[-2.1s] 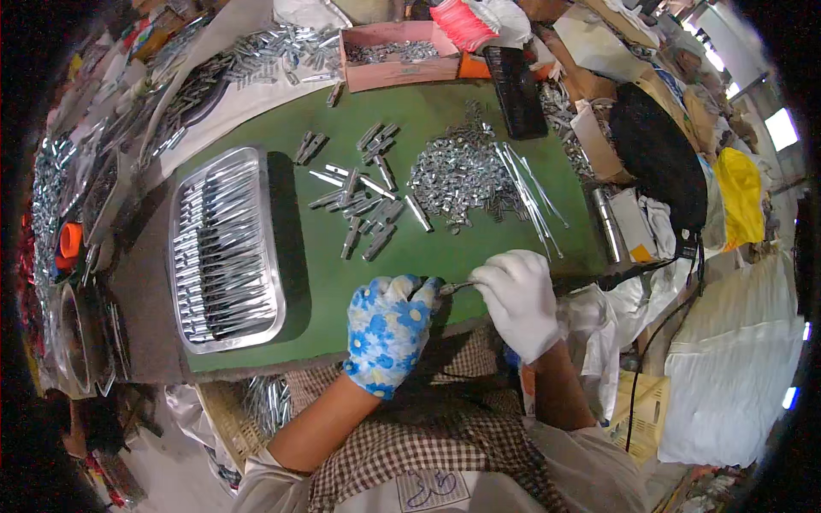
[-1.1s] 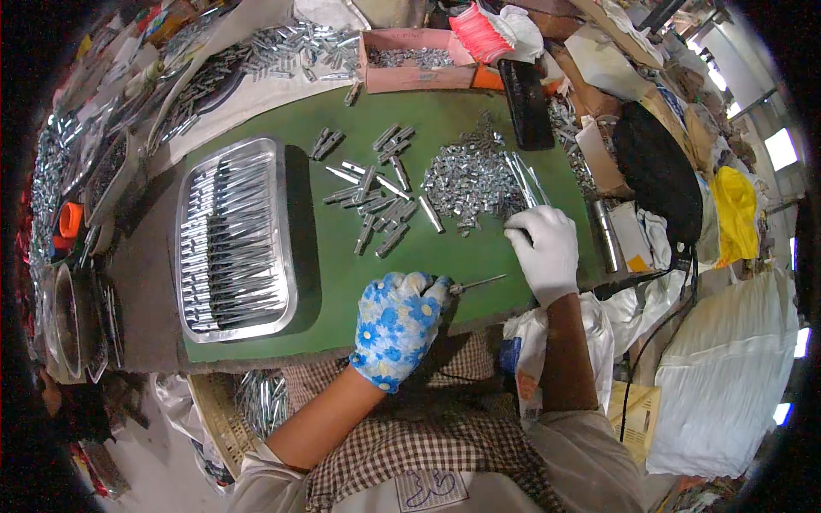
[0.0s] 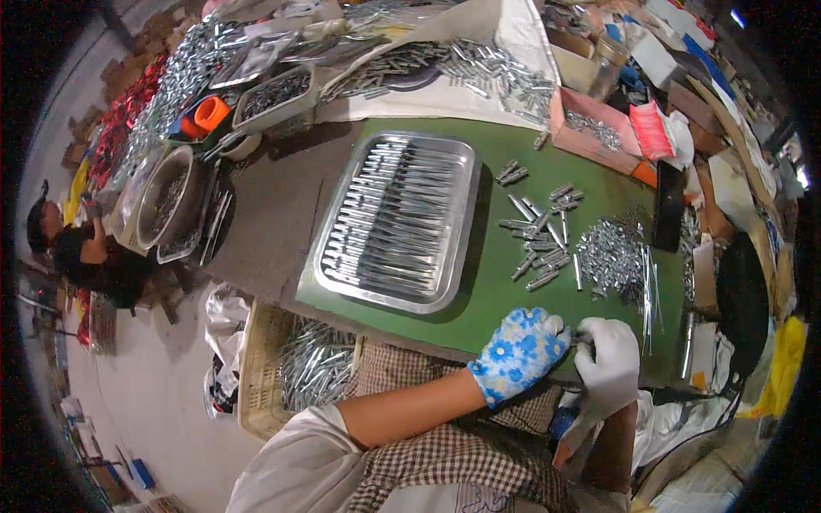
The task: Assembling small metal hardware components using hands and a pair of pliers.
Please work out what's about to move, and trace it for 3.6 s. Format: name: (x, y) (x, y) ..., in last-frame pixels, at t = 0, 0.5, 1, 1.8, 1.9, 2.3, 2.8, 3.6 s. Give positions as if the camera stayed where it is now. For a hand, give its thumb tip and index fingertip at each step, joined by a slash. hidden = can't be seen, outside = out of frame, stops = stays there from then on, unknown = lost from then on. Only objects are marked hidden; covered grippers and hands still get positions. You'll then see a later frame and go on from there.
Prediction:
steel cylindrical tapping tool: (689, 346) (647, 357) (596, 367) (684, 328) (686, 332) (693, 348) stops
thin metal rod: (585, 340) (583, 342) (578, 342) (588, 341) (557, 308) (399, 168) hidden hidden
left hand: (553, 348)/(556, 340) (554, 347)/(558, 336) (548, 345)/(557, 331) (556, 343)/(558, 336) (555, 342)/(559, 336) (374, 175)/(380, 159) (439, 199)/(453, 183) (552, 345)/(559, 330)
right hand: (581, 343)/(583, 338) (650, 347)/(671, 325) (587, 382)/(611, 347) (668, 339)/(682, 326) (661, 321)/(670, 312) (660, 307)/(665, 306) (676, 316)/(682, 310) (612, 357)/(614, 349)

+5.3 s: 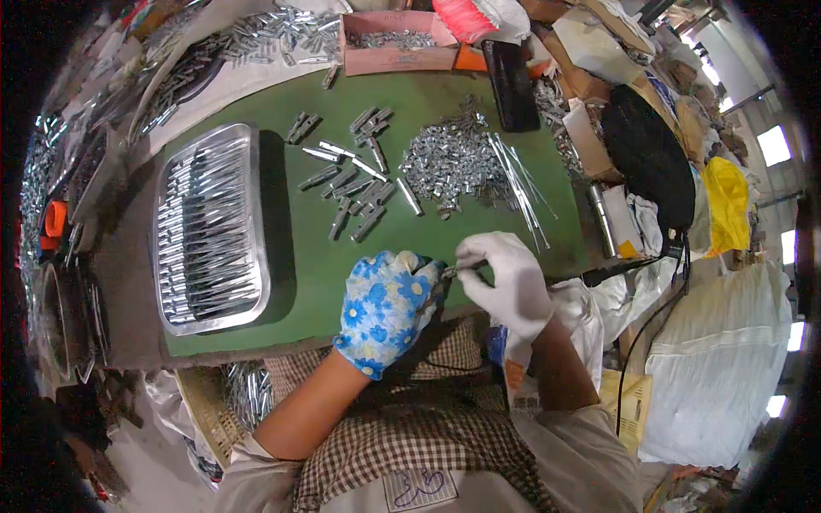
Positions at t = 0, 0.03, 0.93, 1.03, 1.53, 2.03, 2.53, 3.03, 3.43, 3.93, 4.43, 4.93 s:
steel cylindrical tapping tool: (603, 221) (603, 221) (592, 213) (584, 223) (495, 286) (587, 214) (602, 218) stops
left hand: (432, 295)/(434, 271) (432, 294)/(434, 271) (427, 294)/(435, 265) (429, 295)/(436, 267) (431, 290)/(432, 270) (446, 285)/(447, 268) (204, 197)/(202, 176) (201, 181)/(212, 167) (309, 152)/(311, 140) (411, 293)/(412, 264) stops
right hand: (469, 269)/(467, 252) (468, 270)/(466, 252) (588, 231)/(607, 204) (570, 259)/(593, 227) (486, 317)/(500, 269) (580, 231)/(597, 208) (538, 176)/(546, 172) (549, 205)/(550, 192) (478, 262)/(474, 251) (478, 267)/(477, 260) (474, 265)/(473, 256) (502, 211)/(504, 205)

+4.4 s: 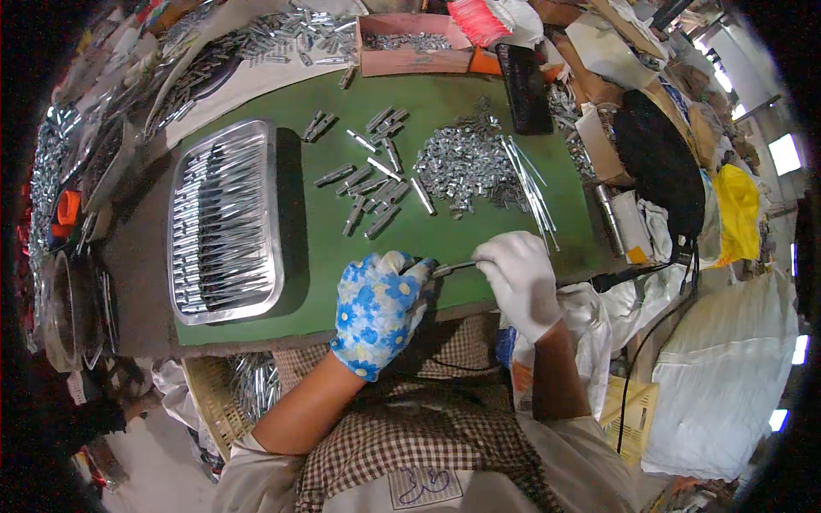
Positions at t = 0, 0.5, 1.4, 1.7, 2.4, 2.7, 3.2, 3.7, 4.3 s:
steel cylindrical tapping tool: (611, 221) (611, 221) (611, 221) (611, 221) (522, 265) (468, 286) (519, 283) (584, 214) hidden
short metal sleeve: (440, 272) (442, 270) (444, 269) (445, 269) (441, 267) (441, 266) (440, 266) (455, 265) hidden
thin metal rod: (464, 264) (474, 260) (459, 265) (457, 269) (476, 258) (476, 249) (472, 249) (477, 255) hidden
left hand: (422, 293)/(429, 263) (420, 290)/(427, 262) (425, 294)/(430, 266) (423, 290)/(427, 263) (424, 281)/(429, 260) (427, 278)/(430, 258) (424, 285)/(427, 260) (439, 281)/(438, 269) (192, 176)/(191, 161)
right hand: (485, 264)/(483, 256) (514, 212)/(515, 207) (461, 270)/(452, 249) (467, 275)/(461, 251) (518, 283)/(536, 237) (474, 315)/(490, 256) (488, 308)/(515, 254) (576, 229)/(595, 199) (541, 160)/(548, 154)

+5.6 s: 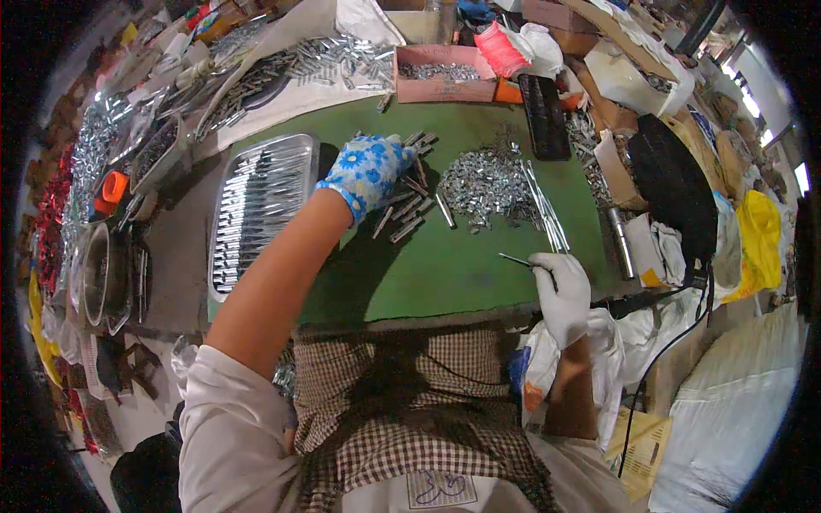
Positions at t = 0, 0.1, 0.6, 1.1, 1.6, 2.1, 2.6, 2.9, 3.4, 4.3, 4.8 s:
steel cylindrical tapping tool: (621, 244) (621, 244) (621, 244) (621, 244) (621, 244) (621, 244) (621, 244) (621, 244) (621, 244) (513, 299) (519, 305)
thin metal rod: (518, 260) (516, 259) (516, 261) (495, 280) (492, 280) (498, 276) (493, 276) stops
left hand: (398, 164)/(401, 156) (398, 160)/(392, 156) (392, 171)/(399, 151) (448, 296)/(454, 272) (452, 301)/(456, 276) (451, 302)/(455, 278) (451, 304)/(455, 280) (455, 302)/(455, 281) (450, 299)/(453, 279) stops
right hand: (536, 270)/(535, 259) (535, 269)/(533, 258) (535, 271)/(533, 261) (516, 285)/(515, 275) (511, 282)/(510, 272) (526, 241)/(527, 233) (512, 256)/(510, 247) (488, 282)/(482, 266) (540, 263)/(547, 240) (495, 324)/(520, 271) (489, 332)/(518, 278)

